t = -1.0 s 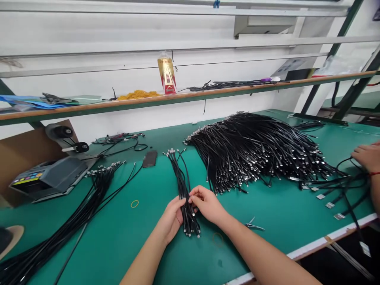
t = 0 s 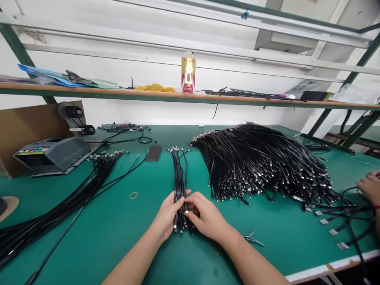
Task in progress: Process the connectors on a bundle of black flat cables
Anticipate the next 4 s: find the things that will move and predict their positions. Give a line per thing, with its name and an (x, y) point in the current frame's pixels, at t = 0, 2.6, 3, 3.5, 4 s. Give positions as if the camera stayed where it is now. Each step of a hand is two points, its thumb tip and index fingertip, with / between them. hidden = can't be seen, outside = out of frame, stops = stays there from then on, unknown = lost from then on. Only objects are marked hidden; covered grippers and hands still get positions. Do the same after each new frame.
small bundle of black flat cables: (179, 187) (177, 188) (192, 191) (192, 195) (201, 192)
left hand: (188, 196)/(188, 190) (183, 197)/(183, 214) (194, 205)/(190, 224) (202, 216)/(199, 222) (197, 209)/(198, 226)
right hand: (189, 213)/(183, 204) (185, 201)/(187, 189) (190, 207)/(179, 212) (187, 220)/(180, 224) (194, 199)/(193, 205)

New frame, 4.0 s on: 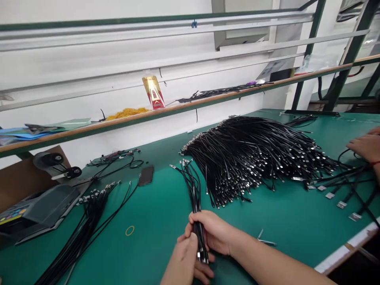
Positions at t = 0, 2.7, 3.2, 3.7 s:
small bundle of black flat cables: (196, 207) hidden hidden (175, 237)

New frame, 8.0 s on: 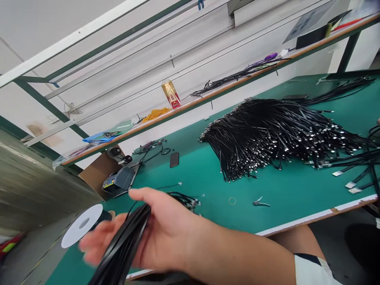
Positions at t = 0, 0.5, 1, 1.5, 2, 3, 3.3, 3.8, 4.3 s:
thick bundle of black flat cables: (132, 234) (185, 211) (187, 182) (186, 178) (190, 181) (188, 182) stops
right hand: (137, 189)/(119, 213) (185, 160)/(183, 164) unknown

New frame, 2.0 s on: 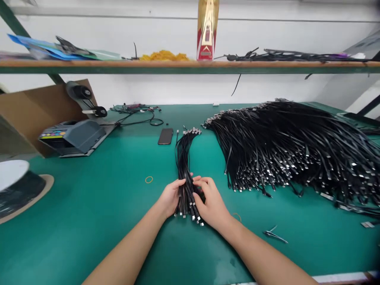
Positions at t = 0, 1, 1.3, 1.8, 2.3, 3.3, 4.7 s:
left hand: (186, 179)/(192, 174) (187, 179)/(191, 174) (185, 180)/(190, 174) (187, 182)/(193, 177) (186, 181)/(193, 179) (191, 192)/(190, 179) (181, 176)/(195, 179)
right hand: (196, 193)/(192, 183) (197, 195)/(197, 201) (195, 200)/(197, 206) (189, 211)/(183, 199) (192, 199)/(186, 196) (200, 186)/(196, 187) (187, 207)/(188, 207)

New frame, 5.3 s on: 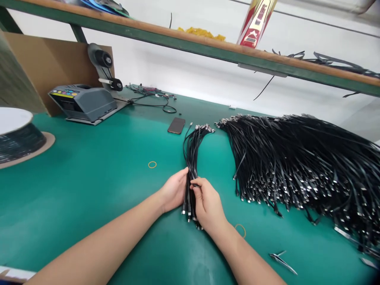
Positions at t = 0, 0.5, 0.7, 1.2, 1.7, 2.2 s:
left hand: (190, 168)/(202, 172) (201, 183)/(201, 176) (202, 177)/(199, 176) (197, 177)/(195, 175) (180, 168)/(198, 173) (181, 169)/(197, 176)
right hand: (196, 187)/(189, 183) (209, 180)/(203, 175) (205, 182)/(199, 177) (193, 218)/(180, 220) (191, 213)/(182, 208) (180, 215)/(175, 205)

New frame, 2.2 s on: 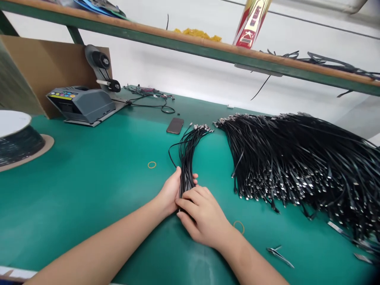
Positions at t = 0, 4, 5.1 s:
thick bundle of black flat cables: (186, 166) (191, 169) (179, 171)
left hand: (181, 169)/(196, 176) (186, 192)/(183, 202) (183, 185)/(183, 191)

